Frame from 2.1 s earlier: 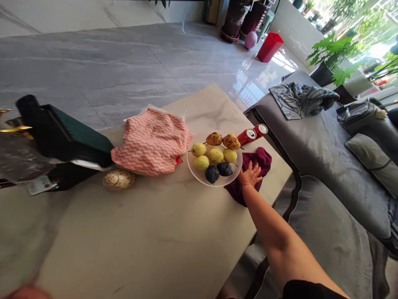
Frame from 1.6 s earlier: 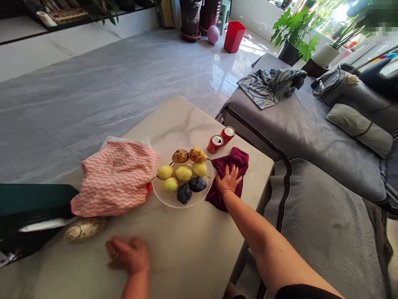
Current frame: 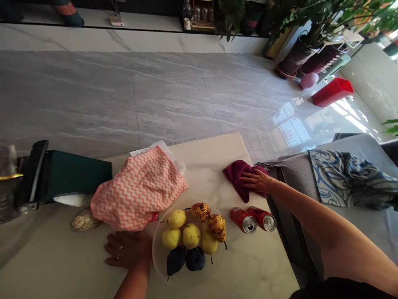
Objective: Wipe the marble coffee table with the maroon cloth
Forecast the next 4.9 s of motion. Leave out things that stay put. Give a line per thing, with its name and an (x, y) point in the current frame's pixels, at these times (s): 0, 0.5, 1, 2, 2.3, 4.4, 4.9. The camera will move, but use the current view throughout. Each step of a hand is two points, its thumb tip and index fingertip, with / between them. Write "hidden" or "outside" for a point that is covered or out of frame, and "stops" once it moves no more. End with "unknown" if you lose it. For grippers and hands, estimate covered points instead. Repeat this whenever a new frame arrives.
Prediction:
maroon cloth: (244, 178) (199, 167) (206, 149) (174, 156) (175, 156) (272, 217) (258, 265)
right hand: (252, 187)/(241, 187) (200, 179)/(188, 173) (200, 151)/(198, 141) (167, 171)/(159, 156) (172, 168)/(164, 157) (270, 221)/(263, 204) (227, 292)/(233, 263)

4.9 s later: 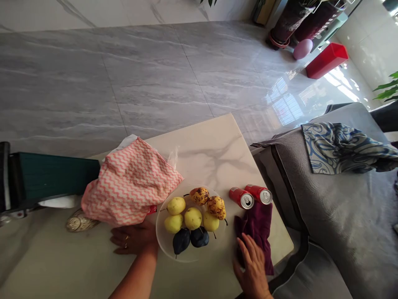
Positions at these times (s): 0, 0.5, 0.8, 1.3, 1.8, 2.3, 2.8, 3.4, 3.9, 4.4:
clear plate of fruit: (192, 223) (191, 223) (190, 222) (191, 220) (191, 211) (188, 178) (183, 163) (181, 159) stops
opened red soda can: (242, 198) (242, 198) (242, 198) (242, 198) (242, 198) (242, 198) (242, 198) (242, 198) (240, 197) (197, 208)
right hand: (231, 259)/(235, 236) (202, 241)/(200, 221) (203, 241)/(201, 221) (206, 240)/(201, 222) (208, 228)/(205, 210) (203, 193)/(199, 181) (196, 173)/(194, 166) (205, 209)/(209, 191) (237, 202)/(243, 189) (196, 216)/(192, 201)

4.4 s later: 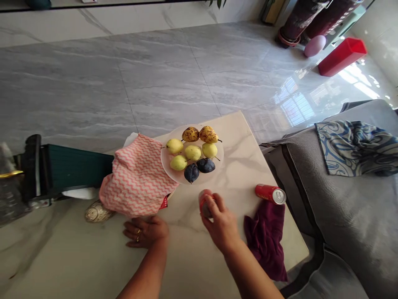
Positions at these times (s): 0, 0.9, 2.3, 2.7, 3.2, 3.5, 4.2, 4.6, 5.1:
maroon cloth: (266, 238) (266, 238) (268, 233) (259, 232) (228, 124) (235, 126) (276, 228) stops
opened red soda can: (207, 204) (183, 198) stops
unopened red soda can: (271, 194) (268, 192) (204, 195) stops
left hand: (151, 216)/(131, 218) (152, 216)/(131, 218) (151, 215)/(131, 218) (151, 215)/(131, 218) (149, 215)/(130, 219) (150, 215)/(130, 219) (154, 216)/(133, 217) (156, 216)/(135, 215) (134, 264)/(129, 246)
right hand: (207, 212)/(202, 197) (250, 198)/(262, 184) (240, 234)/(247, 216) (250, 248)/(240, 235) (221, 135)/(217, 124) (226, 134)/(228, 123) (261, 224)/(266, 212) (262, 226)/(270, 212) (263, 224)/(274, 212)

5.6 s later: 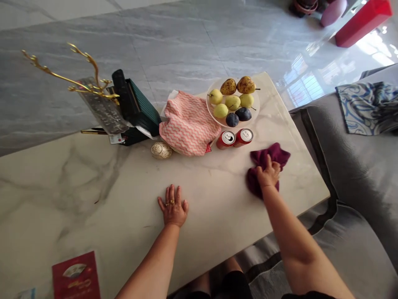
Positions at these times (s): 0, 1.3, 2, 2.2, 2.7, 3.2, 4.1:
maroon cloth: (267, 167) (317, 180) (292, 196) (292, 196) (292, 196) (292, 190) (294, 186)
small red packet: (208, 149) (208, 149) (208, 149) (242, 164) (196, 135) (213, 148) (213, 148)
right hand: (258, 164)/(267, 155) (313, 184)/(317, 174) (248, 176)/(254, 170) (239, 167)/(244, 167) (202, 145)/(200, 140) (276, 194)/(285, 182) (277, 198)/(281, 182)

